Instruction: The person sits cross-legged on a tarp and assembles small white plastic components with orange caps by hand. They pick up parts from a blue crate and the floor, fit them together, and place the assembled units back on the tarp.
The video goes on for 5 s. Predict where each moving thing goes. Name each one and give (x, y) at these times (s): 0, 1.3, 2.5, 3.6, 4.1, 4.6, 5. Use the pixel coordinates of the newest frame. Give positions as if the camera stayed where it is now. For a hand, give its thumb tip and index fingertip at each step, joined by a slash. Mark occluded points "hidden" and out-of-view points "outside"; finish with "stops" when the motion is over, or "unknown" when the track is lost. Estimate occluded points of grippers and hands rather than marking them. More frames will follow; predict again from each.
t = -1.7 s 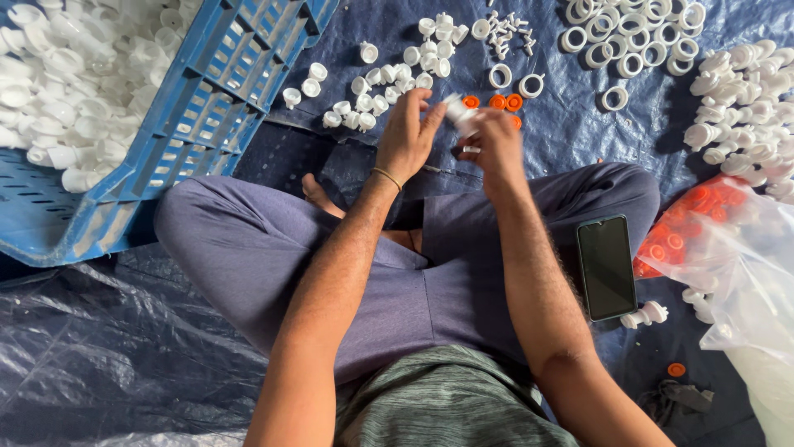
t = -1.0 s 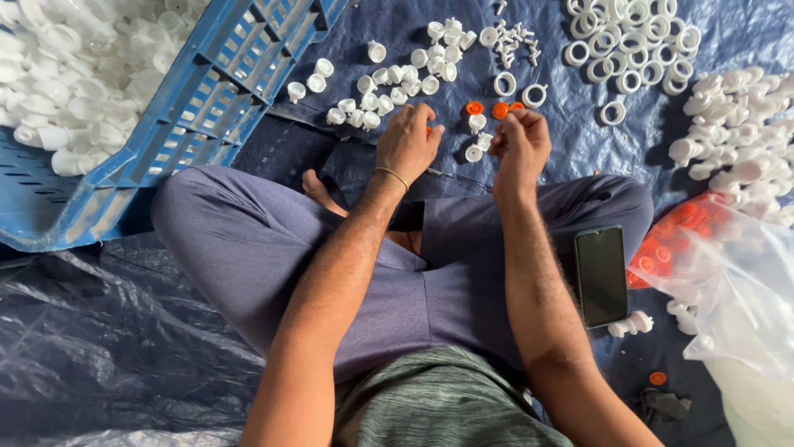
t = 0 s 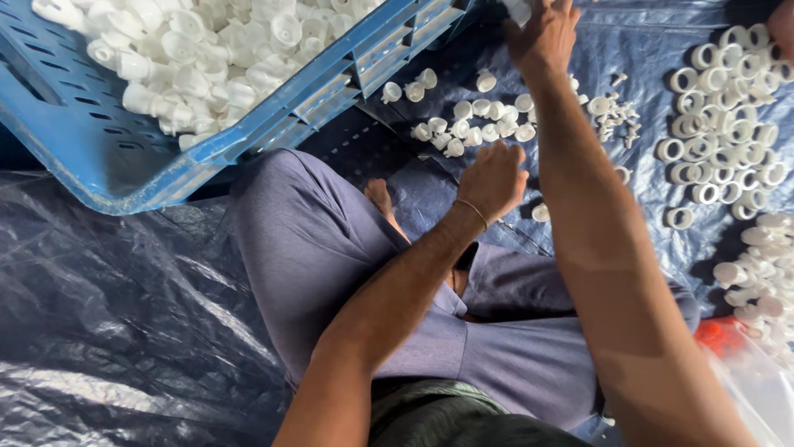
white plastic tap body: hidden (523, 177) (540, 210) (538, 206) (533, 213) (535, 226) (539, 224)
orange cap: hidden (517, 207) (548, 209) (540, 204) (541, 219) (543, 230) (546, 226)
white plastic tap body: (516, 10) (589, 171) stops
left hand: (526, 175)/(518, 159) (542, 191)/(528, 163) (542, 219)/(556, 202) (547, 214)/(542, 193) (538, 217)/(543, 203) (536, 233)/(549, 220) (543, 229)/(550, 213)
right hand: (498, 16)/outside (516, 216)/(520, 206) (550, 214)/(554, 204) (556, 220)/(562, 210) (554, 233)/(555, 221) (547, 241)/(556, 230) (552, 234)/(559, 226)

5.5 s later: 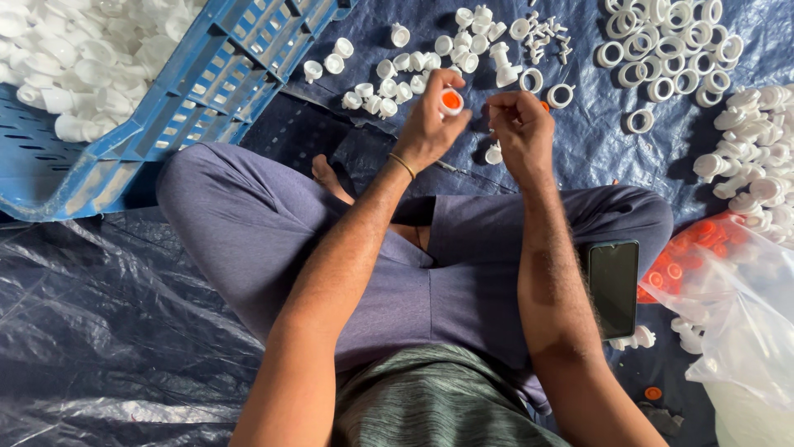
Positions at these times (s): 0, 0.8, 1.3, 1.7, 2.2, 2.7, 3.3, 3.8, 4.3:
white plastic tap body: (450, 103) (435, 97) (431, 92) (436, 96) (450, 106) (454, 107) (453, 96) (457, 100) (461, 103)
small white cap with stem: hidden (457, 86) (456, 112) (458, 114) (464, 105) (463, 106) (461, 95) (465, 100) (469, 103)
white plastic ring: (531, 79) (531, 79) (531, 79) (531, 79) (531, 79) (531, 79) (531, 79) (531, 79) (524, 95)
left hand: (468, 108)/(459, 85) (435, 85)/(442, 84) (439, 87)/(445, 87) (451, 96)/(445, 84) (466, 118)/(458, 88) (465, 117)/(466, 89) (472, 108)/(459, 81) (474, 114)/(463, 85) (475, 119)/(467, 89)
right hand: (489, 111)/(487, 102) (452, 120)/(453, 84) (454, 117)/(458, 102) (463, 113)/(466, 108) (473, 100)/(475, 98) (474, 99)/(474, 100) (491, 139)/(505, 116) (498, 121)/(511, 108) (519, 108)/(527, 102)

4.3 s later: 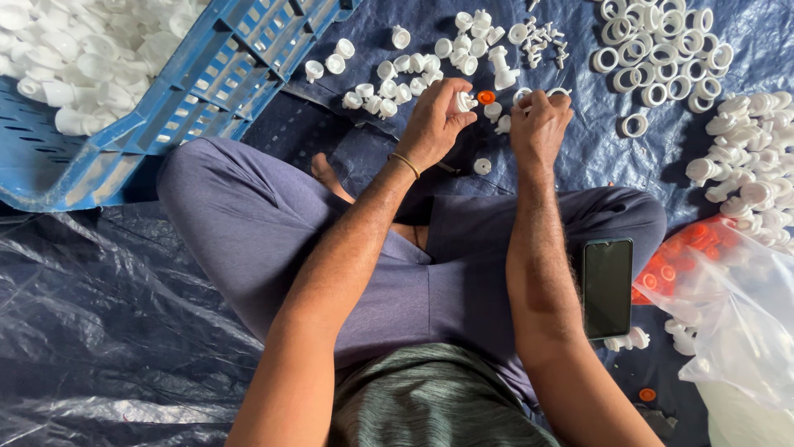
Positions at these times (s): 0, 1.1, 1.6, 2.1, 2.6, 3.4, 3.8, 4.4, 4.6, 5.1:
white plastic tap body: (462, 102) (462, 115) (468, 127) (460, 118) (453, 122) (453, 132) (453, 125) (440, 129) (476, 120) (555, 99)
small white cap with stem: (469, 102) (477, 116) (481, 128) (467, 120) hidden hidden hidden hidden hidden hidden
white plastic ring: (522, 96) (470, 113) (477, 127) (462, 117) (457, 121) hidden hidden hidden hidden (572, 77)
left hand: (475, 118)/(468, 88) (455, 129)/(471, 95) (477, 141)/(480, 98) (457, 91)/(452, 96) (449, 92)/(447, 82) (445, 97)/(442, 82) (451, 98)/(449, 77) (439, 101)/(444, 86) (447, 99)/(448, 81) (436, 90)/(423, 68)
right hand: (517, 109)/(524, 103) (475, 124)/(475, 104) (483, 101)/(479, 135) (464, 119)/(462, 108) (460, 113)/(458, 128) (455, 113)/(454, 134) (462, 106)/(456, 107) (452, 126)/(459, 122) (459, 116)/(463, 117) (588, 104)/(568, 100)

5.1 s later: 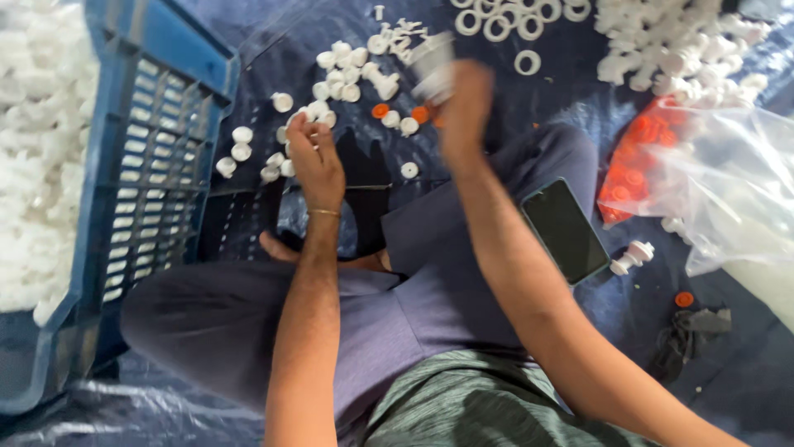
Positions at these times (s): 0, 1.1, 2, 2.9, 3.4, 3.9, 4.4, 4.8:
white plastic tap body: (381, 79) (360, 123) (360, 133) (359, 133) (333, 126) (318, 128) (360, 138) (377, 143)
orange cap: (380, 110) (380, 110) (369, 105) (356, 131) (327, 125) (309, 129) (351, 141) (366, 149)
small white cap with stem: hidden hidden hidden (341, 91) (341, 91) (342, 94) (361, 127) (377, 141)
left hand: (323, 127)/(304, 113) (359, 138)/(342, 123) (363, 143)/(348, 124) (364, 140)/(348, 124) (340, 130)/(322, 115) (322, 117)/(308, 118) (367, 136)/(355, 123) (377, 143)/(375, 130)
right hand: (463, 66)/(446, 71) (374, 111)/(378, 92) (371, 109)/(375, 96) (368, 135)/(357, 130) (412, 105)/(410, 97) (348, 109)/(333, 79) (366, 131)/(368, 122) (386, 134)/(387, 134)

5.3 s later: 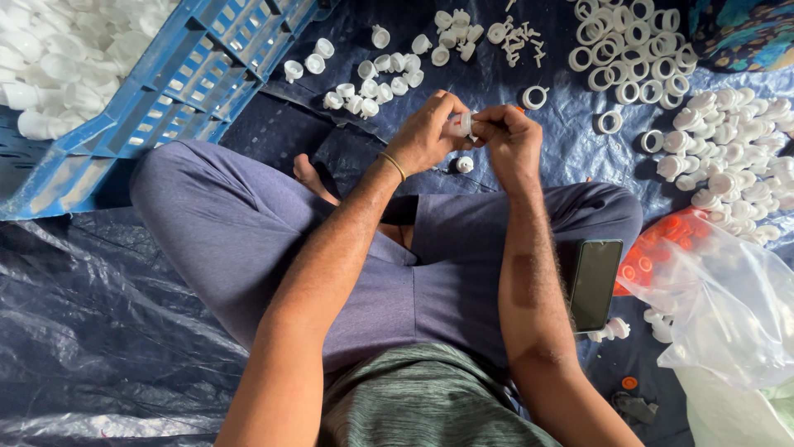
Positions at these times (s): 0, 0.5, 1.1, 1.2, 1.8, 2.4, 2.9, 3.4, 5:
white plastic ring: (535, 97) (535, 95) (502, 101) (480, 114) (467, 132) (447, 132) (447, 127) hidden hidden
left hand: (475, 147)/(463, 114) (466, 132)/(464, 112) (462, 132)/(460, 105) (463, 133)/(465, 104) (457, 141)/(469, 99) (439, 94)/(438, 90) (438, 93)/(436, 80) (441, 94)/(436, 71) (291, 55)/(274, 56)
right hand: (477, 123)/(478, 119) (504, 102)/(512, 97) (493, 107)/(501, 108) (479, 122)/(490, 108) (471, 117)/(471, 138) (445, 132)/(450, 124) (451, 141)/(450, 124) (442, 116)/(442, 113) (573, 120)/(564, 123)

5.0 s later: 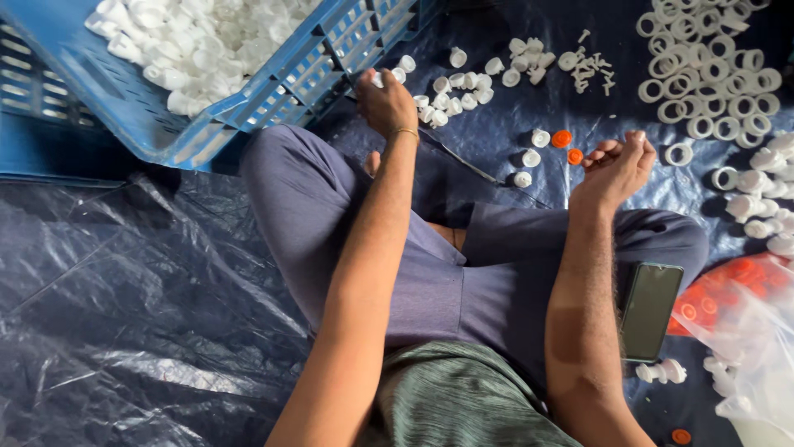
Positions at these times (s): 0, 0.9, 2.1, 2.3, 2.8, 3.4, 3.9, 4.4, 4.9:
handful of white tap bodies: hidden hidden hidden hidden hidden (386, 1) (438, 161) (412, 149) (412, 149)
small white cup-shaped cap: (540, 138) (540, 138) (540, 138) (540, 138) (527, 157) (549, 163) (549, 158) (513, 152) (507, 119)
right hand: (641, 137)/(631, 140) (600, 106)/(597, 111) (575, 103)/(574, 107) (542, 114)/(564, 101) (525, 161)/(532, 130) (547, 175)/(557, 148) (555, 164)/(565, 143) (542, 121)/(548, 116) (592, 78)/(596, 74)

